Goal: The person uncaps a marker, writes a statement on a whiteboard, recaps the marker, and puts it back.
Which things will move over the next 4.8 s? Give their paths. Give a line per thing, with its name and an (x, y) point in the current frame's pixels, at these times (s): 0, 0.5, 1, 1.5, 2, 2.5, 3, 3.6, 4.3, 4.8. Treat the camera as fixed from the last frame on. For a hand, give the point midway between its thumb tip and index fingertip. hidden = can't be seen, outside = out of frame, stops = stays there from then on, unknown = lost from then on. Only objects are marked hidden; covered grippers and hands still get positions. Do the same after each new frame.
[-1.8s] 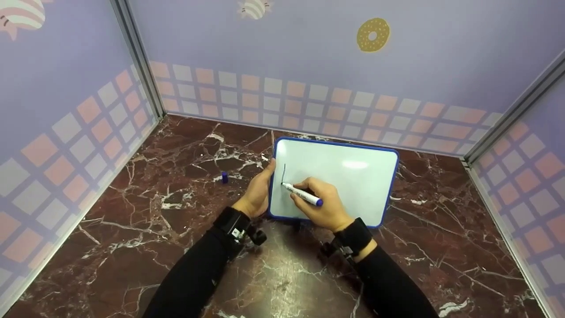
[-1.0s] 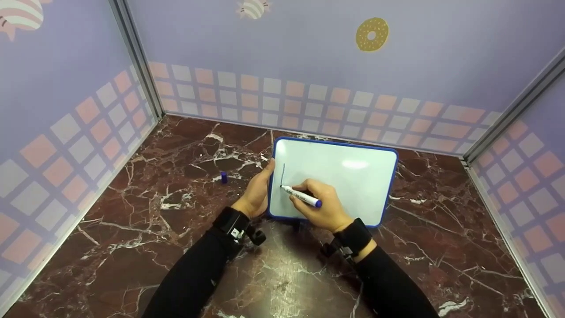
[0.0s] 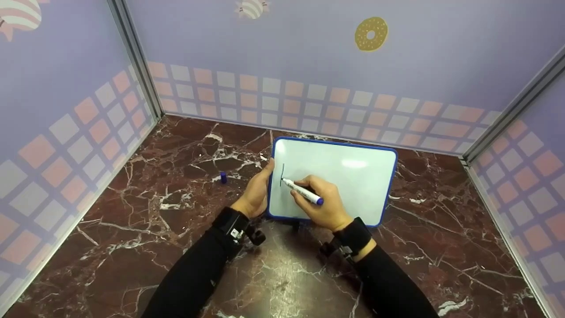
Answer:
white marker with blue end: (303, 191) (302, 190) (302, 189) (305, 189) (308, 189) (310, 189) (311, 188) (312, 188) (315, 186) (315, 180)
right hand: (291, 187) (289, 184) (290, 185) (293, 184) (295, 184) (297, 184) (299, 184) (300, 184) (302, 181) (302, 175)

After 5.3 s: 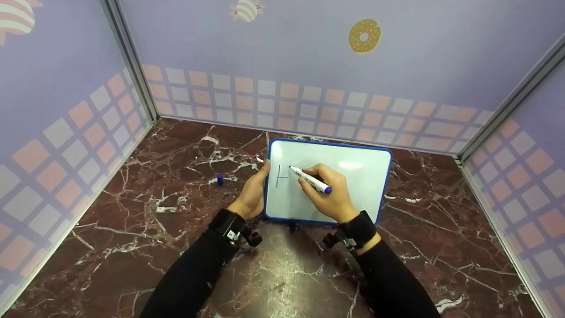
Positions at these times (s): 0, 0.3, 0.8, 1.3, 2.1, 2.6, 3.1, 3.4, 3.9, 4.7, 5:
white marker with blue end: (311, 179) (310, 179) (310, 182) (310, 184) (309, 188) (309, 191) (308, 194) stops
right hand: (298, 174) (298, 174) (297, 176) (297, 178) (296, 184) (295, 187) (296, 189) stops

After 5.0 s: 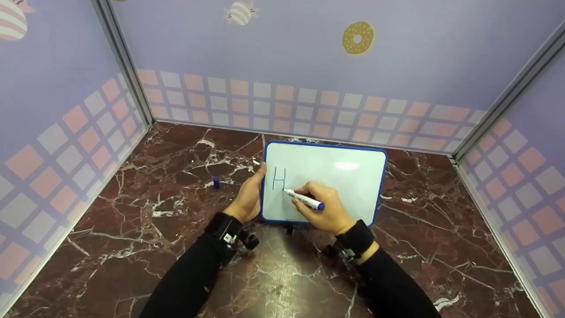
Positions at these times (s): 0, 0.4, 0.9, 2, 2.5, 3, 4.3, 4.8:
white marker with blue end: (304, 199) (308, 195) (308, 192) (312, 192) (315, 190) (316, 191) (309, 190) (309, 192)
right hand: (292, 195) (296, 190) (296, 187) (300, 187) (303, 186) (303, 185) (297, 185) (297, 187)

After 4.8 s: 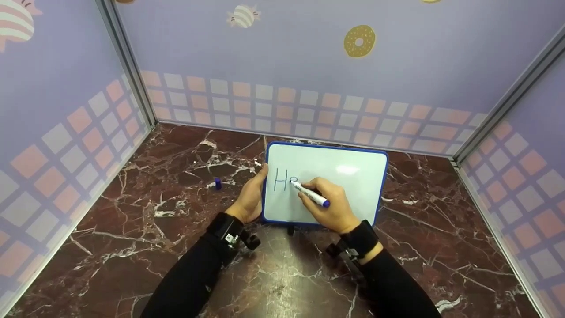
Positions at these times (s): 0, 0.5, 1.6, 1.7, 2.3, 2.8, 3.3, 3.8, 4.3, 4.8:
white marker with blue end: (311, 193) (312, 194) (316, 194) (316, 194) (318, 194) (323, 189) (324, 186) (322, 185) (322, 186) (322, 190)
right hand: (298, 188) (300, 191) (303, 191) (303, 191) (304, 190) (309, 185) (310, 181) (309, 180) (309, 180) (308, 185)

